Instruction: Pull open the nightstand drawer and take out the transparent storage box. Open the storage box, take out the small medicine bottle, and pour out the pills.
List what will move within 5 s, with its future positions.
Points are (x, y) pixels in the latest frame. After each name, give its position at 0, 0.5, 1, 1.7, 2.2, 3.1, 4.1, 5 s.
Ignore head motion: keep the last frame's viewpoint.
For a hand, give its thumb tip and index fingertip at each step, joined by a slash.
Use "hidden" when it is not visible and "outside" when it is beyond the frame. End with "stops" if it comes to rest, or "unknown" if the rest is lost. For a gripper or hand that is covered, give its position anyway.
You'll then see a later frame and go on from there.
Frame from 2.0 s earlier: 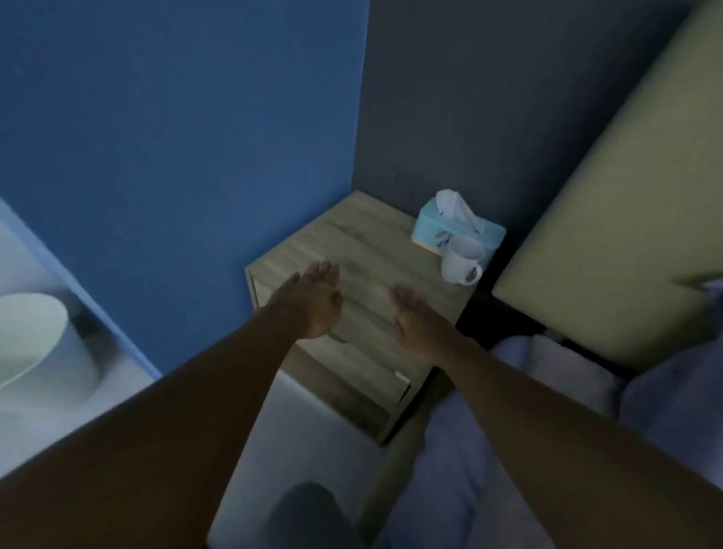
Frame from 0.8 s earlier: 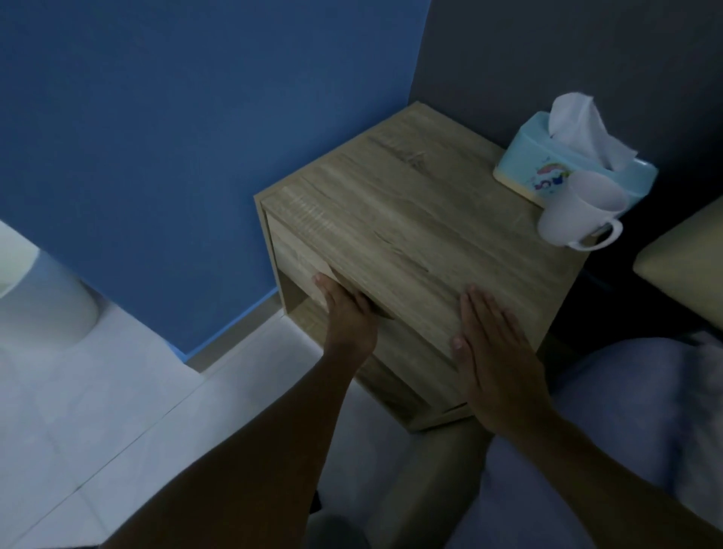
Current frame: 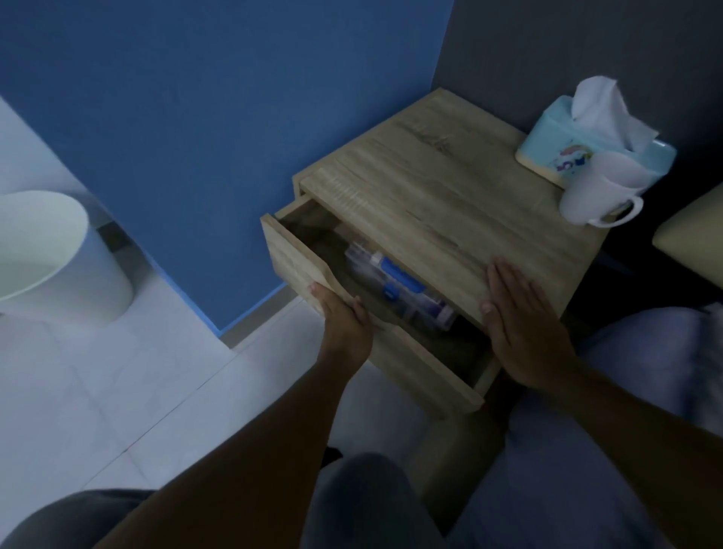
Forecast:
wooden nightstand drawer: (371, 311) (348, 331) (341, 330) (361, 329) stops
transparent storage box with blue handle: (400, 288) (400, 288) (400, 288) (375, 314) (369, 319) (373, 157) (385, 153) (369, 140)
left hand: (362, 298)/(320, 276) (331, 327)/(283, 305) (314, 341)/(269, 318) (330, 280)/(320, 249) (339, 286)/(326, 276) (328, 92)/(304, 85) (345, 94)/(316, 101) (355, 159)/(355, 169)
right hand: (488, 302)/(494, 268) (481, 299)/(500, 268) (467, 297)/(495, 271) (407, 338)/(447, 317) (402, 333)/(422, 330) (420, 159)/(436, 180) (428, 146)/(454, 157) (396, 165)/(432, 132)

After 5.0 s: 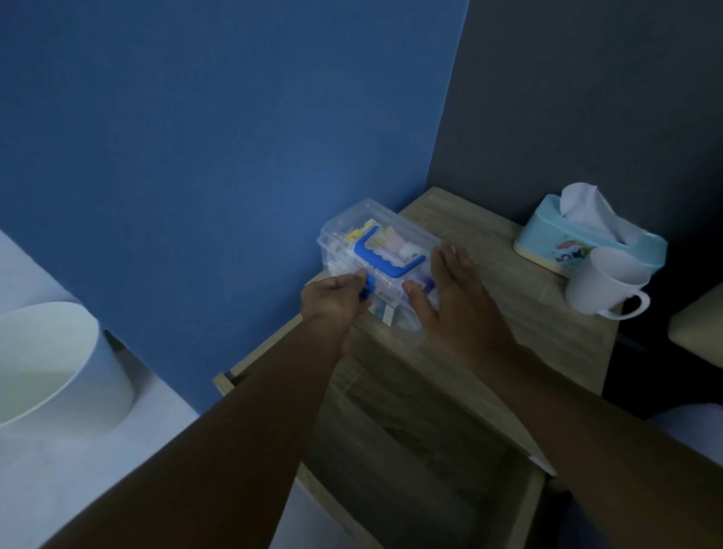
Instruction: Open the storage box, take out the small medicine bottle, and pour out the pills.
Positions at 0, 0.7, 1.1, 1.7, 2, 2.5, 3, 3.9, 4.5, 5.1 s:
transparent storage box with blue handle: (382, 263) (382, 262) (384, 263) (396, 265) stops
small clear pill jar: hidden hidden hidden hidden hidden hidden hidden (428, 235) (501, 305) (499, 332)
pink jar cap: (394, 241) (394, 241) (394, 241) (394, 241) (394, 241) (394, 241) (392, 239) (424, 231) (530, 305) (521, 328)
left hand: (367, 274)/(367, 282) (357, 290)/(356, 289) (350, 292)/(340, 276) (362, 295)/(355, 239) (359, 299)/(354, 239) (355, 301)/(353, 239) (352, 300)/(352, 239) (375, 277)/(375, 240) (505, 301)/(520, 301) (504, 335)/(518, 333)
right hand: (409, 284)/(438, 247) (409, 284)/(438, 250) (408, 293)/(434, 247) (499, 180)/(493, 185) (511, 185)/(508, 187) (504, 228)/(533, 200) (391, 243)/(390, 232) (423, 245)/(422, 219) (527, 310)/(520, 283) (508, 327)/(502, 309)

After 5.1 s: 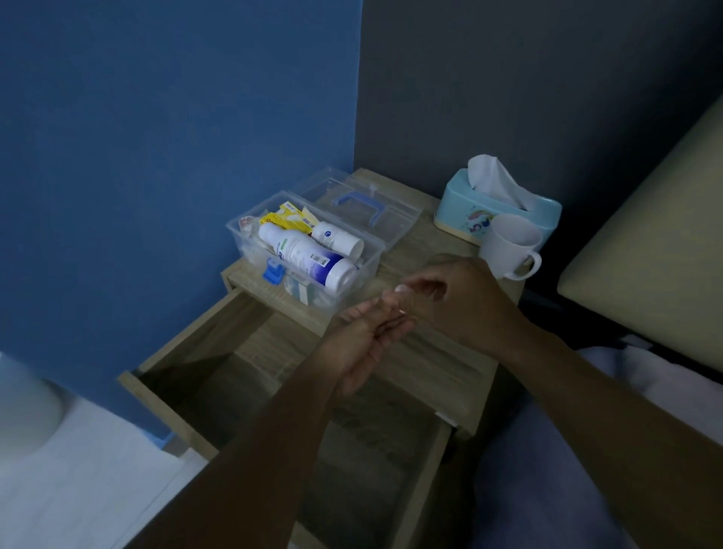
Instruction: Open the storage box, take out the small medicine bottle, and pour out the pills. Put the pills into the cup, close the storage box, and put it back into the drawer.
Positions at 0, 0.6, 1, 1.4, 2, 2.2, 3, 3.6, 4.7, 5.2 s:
small clear pill jar: (399, 299) (401, 310) (404, 313) (402, 323) (413, 335) (419, 334) stops
pink jar cap: (403, 291) (405, 303) (441, 288) (444, 332) (455, 359) stops
white mug: (509, 247) (509, 247) (509, 247) (509, 247) (509, 247) (509, 247) (510, 245) (496, 247) (455, 284) (447, 281)
left hand: (395, 300)/(412, 298) (391, 298)/(411, 301) (393, 313)/(404, 298) (413, 333)/(408, 304) (422, 340)/(415, 314) (428, 345)/(418, 312) (483, 256)/(477, 226) (474, 253)/(478, 229) (419, 311)/(430, 267) (354, 267)/(367, 240)
right hand: (395, 292)/(393, 276) (404, 309)/(392, 272) (437, 298)/(434, 274) (438, 337)/(440, 322) (448, 371)/(452, 353) (448, 375)/(454, 355) (533, 265)/(538, 258) (526, 257)/(516, 253) (485, 307)/(483, 289) (450, 294)/(458, 254)

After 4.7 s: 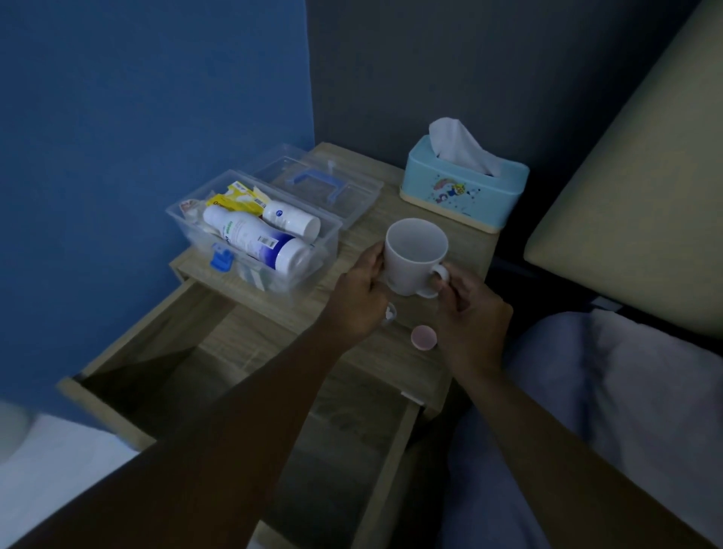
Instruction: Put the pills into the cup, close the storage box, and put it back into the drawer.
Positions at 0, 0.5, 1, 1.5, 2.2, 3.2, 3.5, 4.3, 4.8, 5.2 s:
transparent storage box with blue handle: (262, 229) (262, 229) (255, 228) (264, 230) (251, 224) (243, 224) (241, 224) (242, 222) (240, 225) (255, 229)
left hand: (380, 290)/(389, 242) (302, 247)/(316, 217) (208, 266)/(198, 212) (205, 285)/(194, 213) (221, 305)/(199, 246) (211, 264)/(204, 253) (209, 254)/(198, 241) (224, 262)/(213, 242) (191, 245)/(191, 230) (193, 191)/(169, 182)
right hand: (446, 280)/(443, 261) (403, 268)/(408, 225) (330, 206)/(354, 174) (357, 180)/(373, 175) (304, 235)/(306, 189) (295, 260)/(288, 228) (297, 258)/(288, 229) (298, 263)/(287, 229) (309, 253)/(293, 226) (312, 232)/(322, 223)

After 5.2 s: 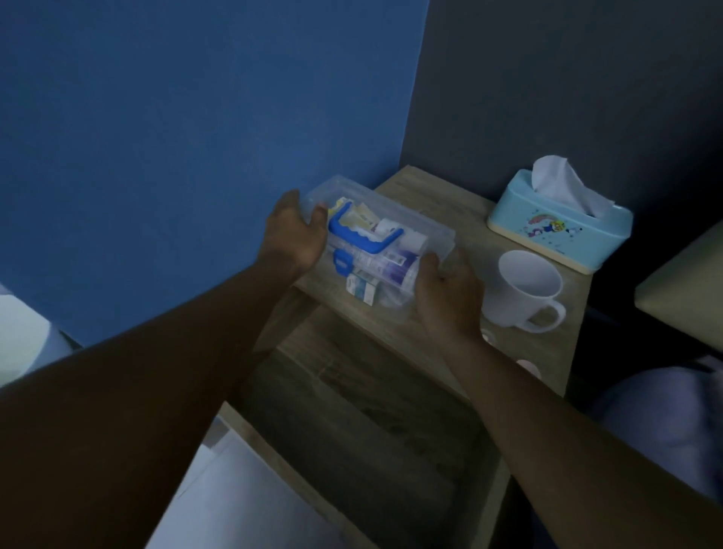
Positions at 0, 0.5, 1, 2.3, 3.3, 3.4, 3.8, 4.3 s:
wooden nightstand drawer: (350, 405) (350, 405) (350, 405) (350, 405) (354, 411) (359, 398) (368, 377) (370, 363)
transparent storage box with blue handle: (375, 243) (366, 266) (336, 433) (356, 427) (383, 424) (383, 424) (383, 424) hidden
left hand: (321, 200)/(293, 189) (304, 216)/(282, 208) (286, 327)/(249, 314) (321, 373)/(305, 362) (286, 435)/(295, 378) (300, 439)/(324, 384) (358, 438)/(378, 382) (378, 411)/(392, 355)
right hand: (432, 253)/(436, 244) (433, 276)/(421, 284) (409, 428)/(408, 438) (411, 441)/(409, 437) outside/(420, 509) (443, 520)/(430, 486) (464, 481)/(504, 417) (487, 461)/(500, 411)

